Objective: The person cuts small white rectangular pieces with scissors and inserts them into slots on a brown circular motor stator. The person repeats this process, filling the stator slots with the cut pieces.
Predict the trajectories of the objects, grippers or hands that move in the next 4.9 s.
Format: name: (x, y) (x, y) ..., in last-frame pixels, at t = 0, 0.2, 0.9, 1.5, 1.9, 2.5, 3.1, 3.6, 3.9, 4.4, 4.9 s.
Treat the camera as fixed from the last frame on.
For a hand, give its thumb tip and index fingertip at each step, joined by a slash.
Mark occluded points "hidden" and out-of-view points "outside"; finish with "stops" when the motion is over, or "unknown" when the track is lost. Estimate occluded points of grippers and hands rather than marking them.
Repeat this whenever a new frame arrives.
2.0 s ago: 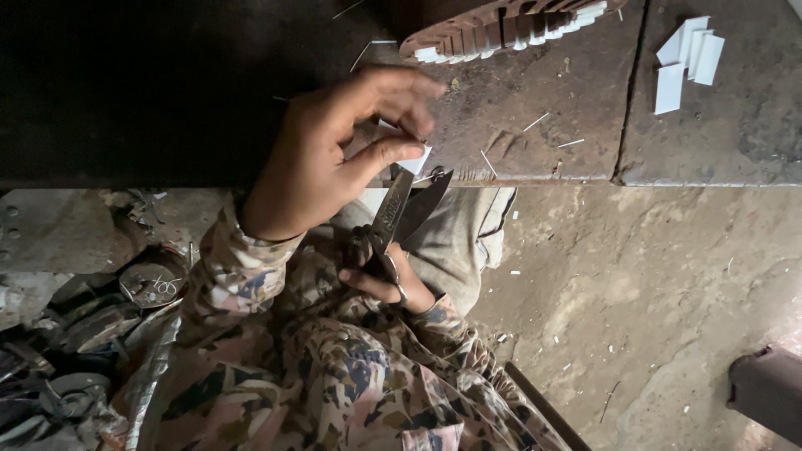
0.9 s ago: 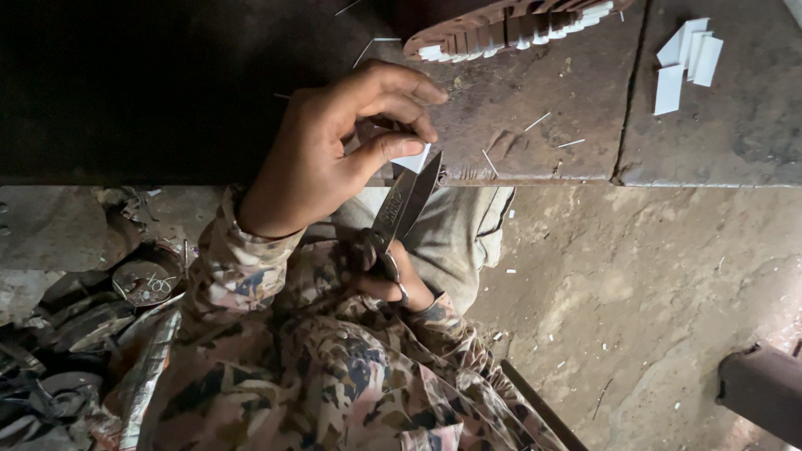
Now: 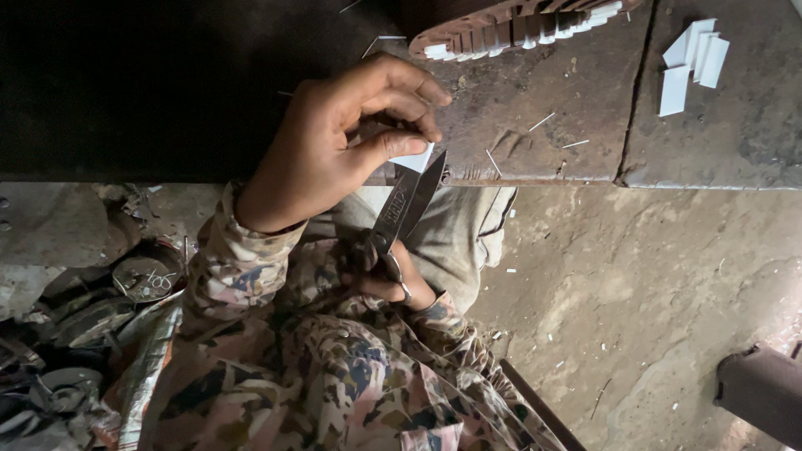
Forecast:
large metal scissors: (390, 234) (389, 234) (392, 235) (389, 236) (397, 236) (416, 284) (442, 323) stops
small white rectangular piece: (412, 154) (412, 154) (414, 158) (415, 161) (401, 128) (460, 201) (485, 259) (480, 254) (475, 269) (463, 261) (465, 270)
left hand: (423, 142)/(431, 101) (424, 144)/(429, 105) (427, 145)/(431, 110) (426, 146)/(428, 118) (405, 116)/(401, 100) (438, 204)/(457, 194) (459, 256)/(468, 244) (460, 248)/(463, 235) (452, 268)/(448, 262) (441, 256)/(438, 252) (433, 255)/(427, 252)
right hand: (354, 282)/(352, 258) (355, 284)/(355, 260) (368, 283)/(374, 270) (365, 284)/(374, 273) (375, 280)/(381, 261) (428, 328)/(432, 290) (498, 278)/(511, 269) (495, 276)/(505, 273) (498, 285)/(500, 276) (479, 279)/(485, 272) (493, 291)/(498, 286)

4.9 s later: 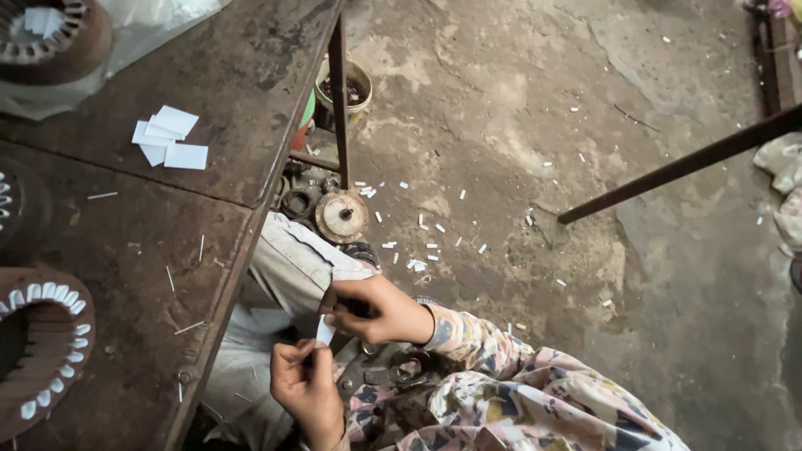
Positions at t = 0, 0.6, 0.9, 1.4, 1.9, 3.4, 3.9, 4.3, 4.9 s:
brown circular motor stator: (25, 351) (25, 351) (25, 351) (25, 351) outside outside outside outside outside
small white rectangular piece: (326, 330) (314, 348) (296, 368) (178, 417) (61, 313) hidden (68, 320) (53, 317) (57, 317)
left hand: (321, 344)/(311, 355) (310, 359)/(296, 375) (290, 378)/(273, 391) outside outside outside outside outside outside
right hand: (335, 319)/(330, 314) (338, 338)/(336, 338) (312, 372)/(294, 365) (212, 412)/(208, 401) (76, 320)/(66, 295) (124, 339)/(67, 325) (134, 321)/(82, 306) (101, 324)/(52, 307) (79, 309)/(59, 269)

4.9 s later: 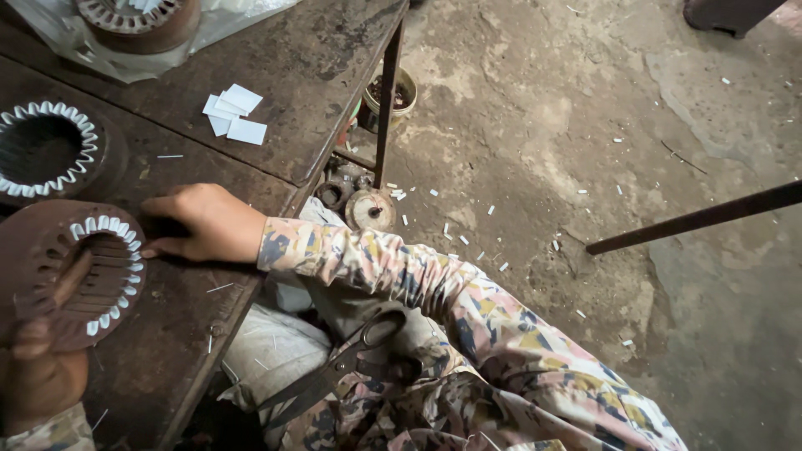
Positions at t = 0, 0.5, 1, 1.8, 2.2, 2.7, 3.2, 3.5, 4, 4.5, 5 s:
brown circular motor stator: (65, 273) (59, 276) (57, 270) (58, 279) (59, 276) (61, 270) (64, 267) (72, 245) (83, 222) (90, 222) (81, 241)
left hand: (62, 306)/(53, 255) (55, 309)/(42, 257) (52, 311)/(32, 260) (55, 312)/(27, 263) (57, 311)/(2, 266) (105, 294)/outside (108, 298)/(0, 273) (120, 299)/(45, 276) (80, 277)/(10, 277) (125, 291)/outside (53, 319)/outside
right hand: (153, 252)/(144, 216) (148, 256)/(150, 222) (144, 255)/(147, 220) (144, 266)/(149, 229) (148, 263)/(152, 229) (137, 260)/(136, 197) (138, 250)/(144, 191) (145, 239)/(162, 197) (166, 266)/(119, 251) (158, 275)/(91, 265) (160, 279)/(66, 252)

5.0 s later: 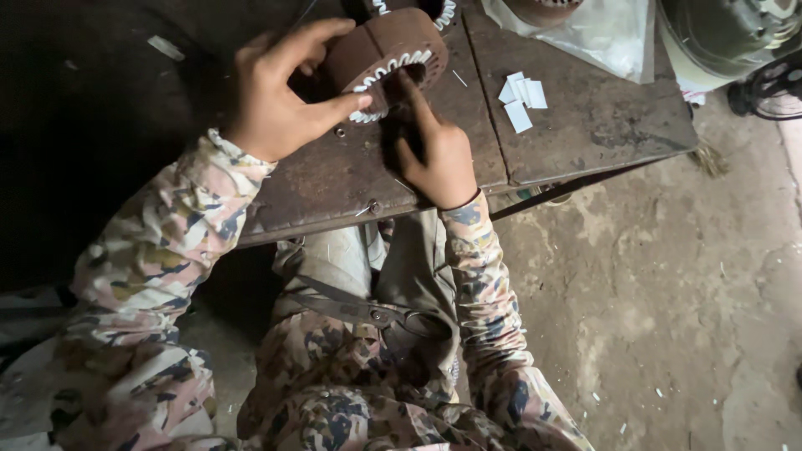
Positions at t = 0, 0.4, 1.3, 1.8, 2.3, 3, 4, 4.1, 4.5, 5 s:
large metal scissors: (375, 314) (375, 314) (375, 314) (375, 314) (375, 314) (396, 316) (408, 315) (403, 324) (340, 299) (345, 291)
brown circular motor stator: (386, 63) (404, 54) (409, 54) (407, 63) (412, 64) (407, 74) stops
small white rectangular piece: (518, 116) (518, 116) (518, 116) (518, 116) (518, 116) (537, 86) (276, 196) (236, 201) (208, 187) (233, 187)
left hand: (358, 98)/(341, 28) (380, 120)/(349, 30) (379, 114)/(342, 51) (376, 109)/(345, 51) (384, 92)/(354, 33) (533, 115)/(535, 71) (265, 208)/(265, 202) (230, 218)/(225, 217) (199, 221)/(180, 234) (234, 192)/(201, 191)
right hand: (404, 142)/(409, 72) (411, 145)/(395, 94) (432, 117)/(431, 83) (465, 252)/(464, 240) (437, 366)/(430, 338) (421, 369)/(431, 329) (434, 345)/(422, 331) (434, 368)/(420, 348) (346, 348)/(350, 339) (354, 329)/(339, 329)

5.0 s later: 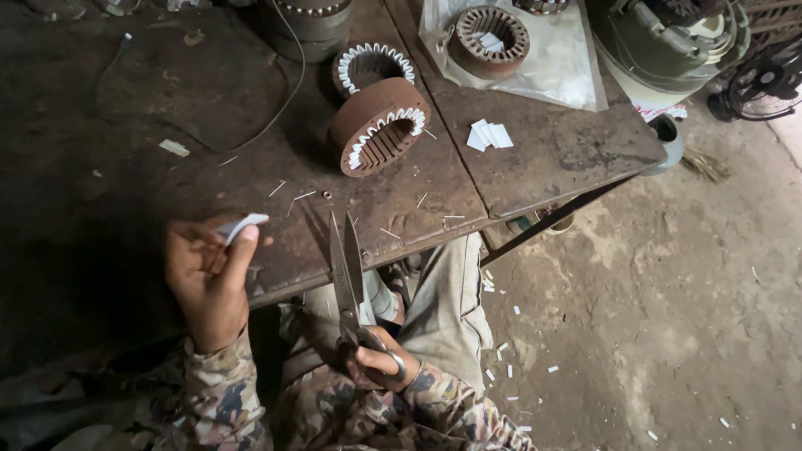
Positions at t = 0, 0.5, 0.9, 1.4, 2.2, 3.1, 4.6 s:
small white rectangular piece: (246, 227) (234, 220) (254, 223) (316, 210) (301, 214) (300, 219) (292, 215)
left hand: (249, 227)/(222, 228) (258, 218)/(247, 213) (276, 226)/(271, 214) (325, 218)/(329, 205) (326, 227)/(331, 215) (326, 234)/(333, 221) (317, 231)/(311, 213)
right hand: (361, 352)/(347, 355) (350, 361)/(335, 350) (341, 360)/(337, 344) (329, 370)/(343, 346) (330, 355)/(342, 344) (353, 363)/(360, 349) (334, 364)/(346, 347)

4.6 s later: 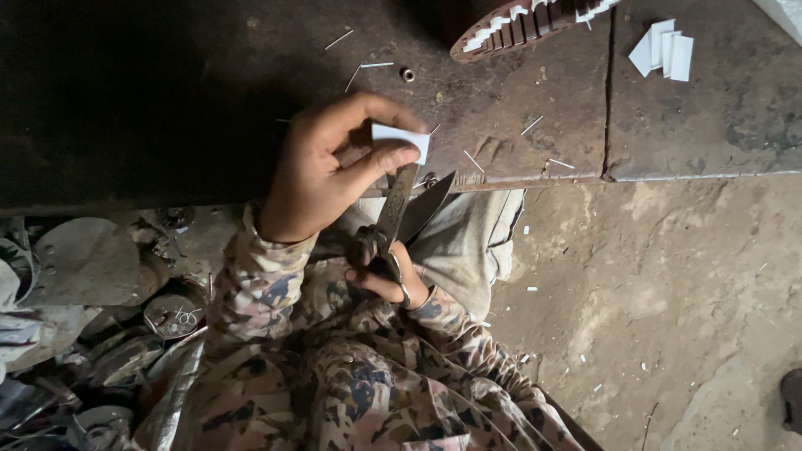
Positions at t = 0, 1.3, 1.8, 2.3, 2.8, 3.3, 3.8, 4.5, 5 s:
large metal scissors: (386, 236) (387, 232) (388, 235) (387, 234) (419, 282) (434, 326) stops
small white rectangular piece: (401, 142) (408, 144) (411, 143) (407, 142) (406, 142) (504, 259) (507, 260) (467, 233) (537, 112)
left hand: (407, 153)/(409, 123) (416, 152)/(421, 138) (416, 151)/(418, 139) (412, 150)/(416, 137) (418, 155)/(414, 126) (479, 263)/(485, 252) (487, 261)/(490, 256) (452, 213)/(435, 208) (516, 104)/(526, 70)
right hand: (351, 277)/(369, 264) (363, 278)/(370, 257) (365, 277)/(376, 264) (362, 279)/(372, 268) (470, 324)/(459, 299) (516, 267)/(525, 264) (530, 266)/(536, 259) (479, 258)/(489, 233) (549, 126)/(562, 97)

